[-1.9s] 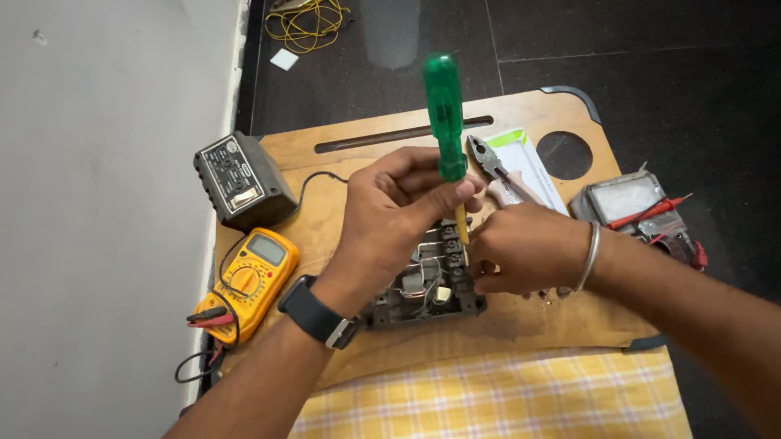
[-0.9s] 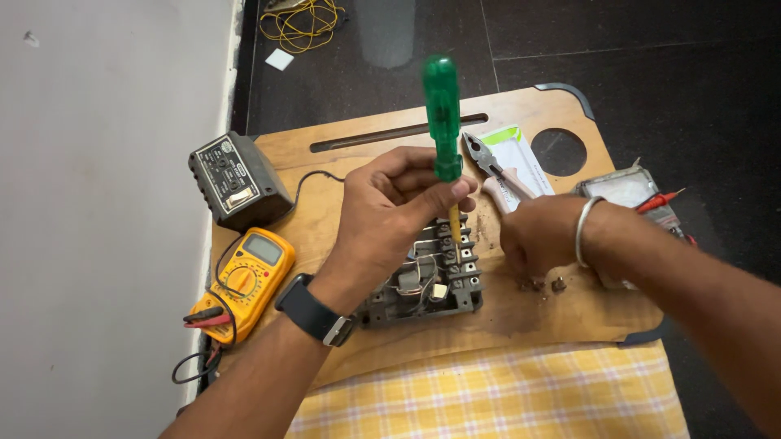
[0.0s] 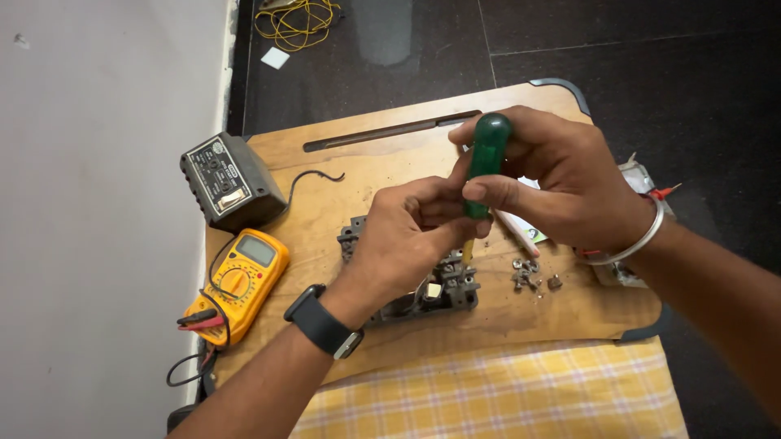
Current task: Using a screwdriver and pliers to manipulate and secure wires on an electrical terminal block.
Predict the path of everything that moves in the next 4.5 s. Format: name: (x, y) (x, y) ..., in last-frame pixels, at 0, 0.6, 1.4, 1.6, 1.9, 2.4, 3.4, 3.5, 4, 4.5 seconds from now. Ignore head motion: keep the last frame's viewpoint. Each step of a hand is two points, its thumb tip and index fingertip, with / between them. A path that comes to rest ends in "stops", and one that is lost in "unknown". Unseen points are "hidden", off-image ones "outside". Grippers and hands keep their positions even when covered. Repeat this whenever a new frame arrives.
green screwdriver handle: (487, 161) (554, 94) (494, 151) (491, 152) (514, 162) (477, 183) (516, 132) (500, 152) (493, 165) (495, 185)
yellow screwdriver shaft: (469, 248) (423, 182) (354, 141) (356, 140) (375, 156) (375, 167) (471, 234) (469, 249) hidden hidden
left hand: (477, 226)/(482, 200) (451, 178)/(424, 213) (282, 114)/(337, 130) (290, 116)/(345, 131) (327, 134)/(381, 149) (330, 138)/(379, 158) (471, 220)/(463, 199) (479, 235)/(470, 209) (496, 233)/(478, 235) (494, 244)/(478, 241)
right hand: (474, 192)/(457, 141) (540, 89)/(540, 78) (504, 149)/(499, 135) (504, 146)/(504, 133) (489, 170)/(496, 167) (489, 207)/(503, 199) (520, 145)/(495, 110) (503, 168)/(481, 132) (494, 187)/(469, 150) (502, 206)/(472, 179)

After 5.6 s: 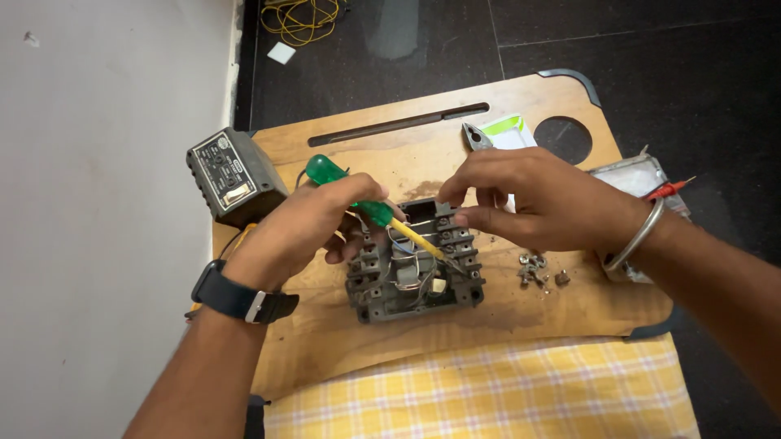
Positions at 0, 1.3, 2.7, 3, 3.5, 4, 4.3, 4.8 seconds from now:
green screwdriver handle: (347, 189) (357, 214) (301, 164) (303, 166) (303, 168) (303, 169) (318, 164) (498, 197)
yellow screwdriver shaft: (423, 243) (434, 254) (396, 226) (397, 228) (397, 226) (398, 228) (409, 218) (457, 199)
left hand: (376, 185)/(385, 221) (407, 235)/(415, 241) (356, 192)/(370, 197) (359, 194)/(373, 200) (357, 195)/(371, 201) (360, 196)/(374, 202) (380, 188)/(385, 190) (495, 249)/(487, 221)
right hand: (459, 223)/(440, 200) (481, 270)/(469, 266) (477, 266)/(477, 266) (471, 254)/(484, 263) (529, 252)/(533, 254) (538, 260)/(536, 262) (498, 182)/(512, 186) (468, 233)/(454, 163)

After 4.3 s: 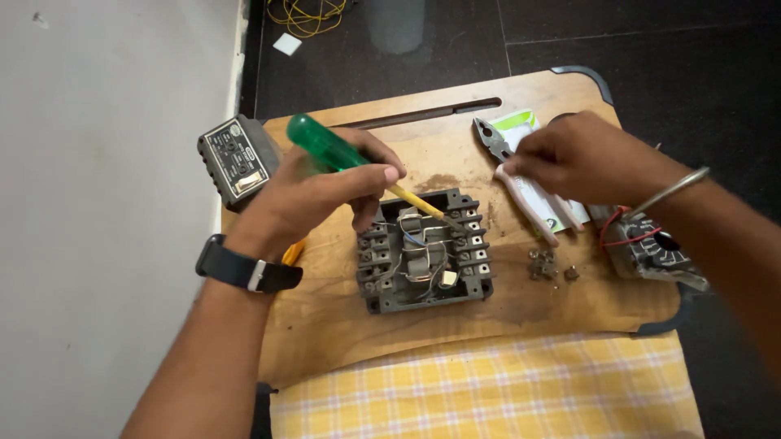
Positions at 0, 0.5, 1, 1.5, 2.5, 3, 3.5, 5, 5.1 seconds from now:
green screwdriver handle: (331, 149) (520, 181) (595, 68) (586, 69) (570, 109) (573, 108) (541, 194) hidden (489, 233)
yellow screwdriver shaft: (422, 205) (470, 187) (516, 170) (501, 160) (497, 210) (495, 209) (477, 238) hidden hidden
left hand: (393, 174)/(397, 177) (511, 236)/(502, 208) (432, 218)/(433, 191) (433, 215)/(433, 202) (429, 219)/(432, 204) (427, 219)/(432, 206) (422, 215)/(425, 209) (423, 307)/(434, 193) (424, 309)/(429, 196)
right hand: (507, 173)/(521, 177) (490, 217)/(474, 147) (587, 46)/(582, 62) (576, 52)/(572, 61) (515, 104)/(554, 104) (521, 99)/(557, 106) (460, 180)/(500, 188) (485, 208)/(512, 241) (481, 197)/(505, 234)

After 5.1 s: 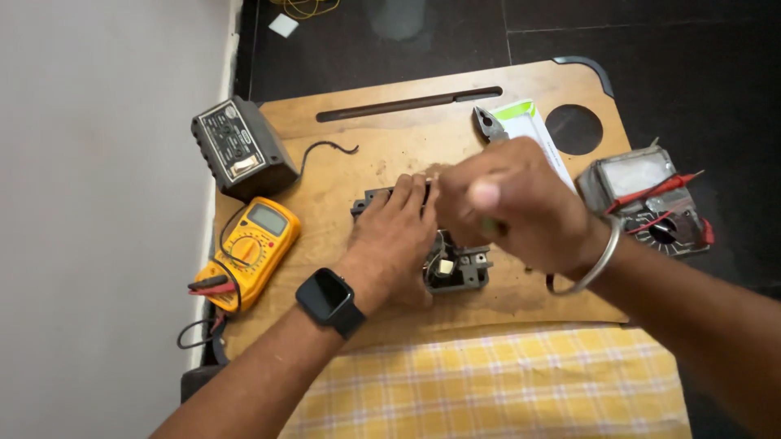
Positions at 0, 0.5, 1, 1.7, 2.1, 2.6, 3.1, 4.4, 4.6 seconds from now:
green screwdriver handle: (491, 226) (562, 148) (541, 176) (537, 162) (559, 133) (665, 62) (542, 82) (495, 142) (520, 123)
yellow screwdriver shaft: hidden (480, 222) (471, 229) (477, 223) (485, 183) (416, 147) (360, 118) (376, 102) (399, 113)
left hand: (420, 301)/(430, 188) (417, 309)/(432, 181) (420, 307)/(434, 180) (441, 309)/(443, 179) (497, 196)/(501, 160) (427, 131)/(411, 190) (303, 102)/(340, 106) (319, 85)/(356, 94) (334, 96)/(352, 108)
right hand: (485, 189)/(507, 228) (557, 92)/(552, 160) (534, 127)/(537, 192) (548, 94)/(535, 157) (628, 44)/(603, 121) (738, 2)/(723, 42) (570, 46)/(552, 52) (489, 114)/(478, 157) (513, 98)/(526, 123)

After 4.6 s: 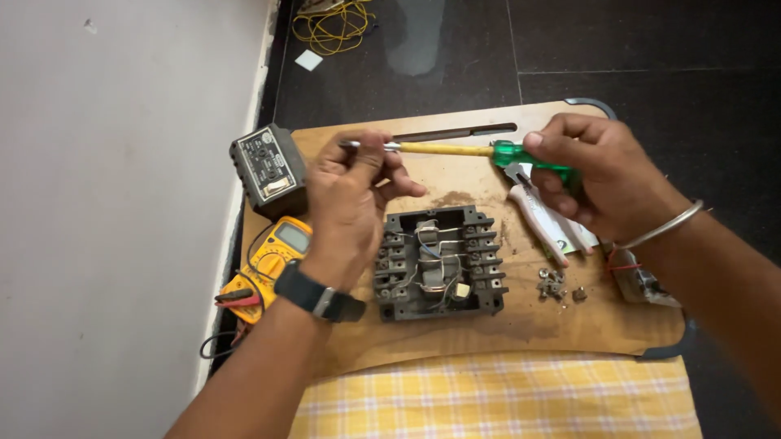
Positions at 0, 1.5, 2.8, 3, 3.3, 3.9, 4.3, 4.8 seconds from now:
green screwdriver handle: (537, 160) (524, 187) (522, 185) (520, 164) (518, 170) (524, 197) (525, 175) (528, 178)
yellow screwdriver shaft: (427, 149) hidden hidden hidden (488, 243) hidden hidden hidden
left hand: (372, 133)/(385, 143) (496, 238)/(510, 210) (516, 227)/(521, 214) (517, 222)/(493, 226) (507, 218)/(516, 198) (515, 242)/(529, 212) (529, 226)/(523, 200) (519, 226)/(531, 209)
right hand: (531, 138)/(542, 160) (503, 225)/(509, 213) (533, 116)/(527, 150) (508, 170)/(512, 140) (520, 191)/(499, 140) (529, 217)/(489, 154) (513, 197)/(509, 155) (552, 182)/(509, 137)

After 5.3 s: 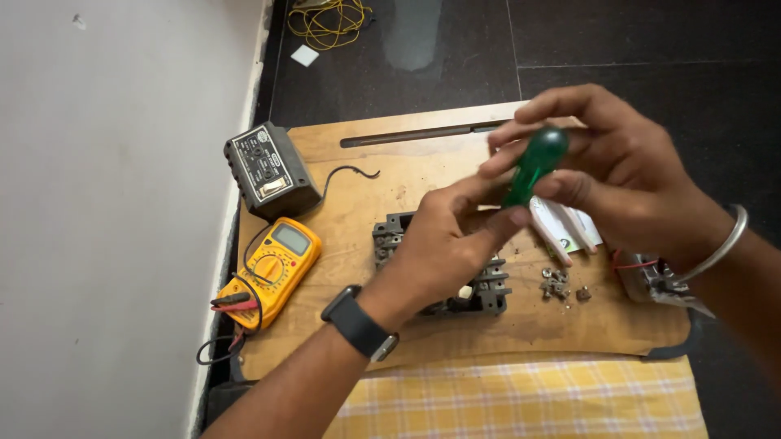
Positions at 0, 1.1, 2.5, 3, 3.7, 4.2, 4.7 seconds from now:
green screwdriver handle: (535, 165) (522, 164) (532, 172) (521, 177) (520, 168) (538, 174) (525, 167)
left hand: (529, 217)/(536, 179) (531, 223)/(507, 191) (528, 239)/(531, 184) (521, 232)/(514, 201) (516, 220)/(523, 180) (537, 235)/(518, 192) (521, 226)/(510, 197)
right hand: (537, 183)/(516, 122) (519, 188)/(509, 154) (522, 201)/(503, 150) (524, 215)/(513, 137) (536, 178)/(500, 150) (505, 197)/(485, 142) (510, 208)/(512, 166)

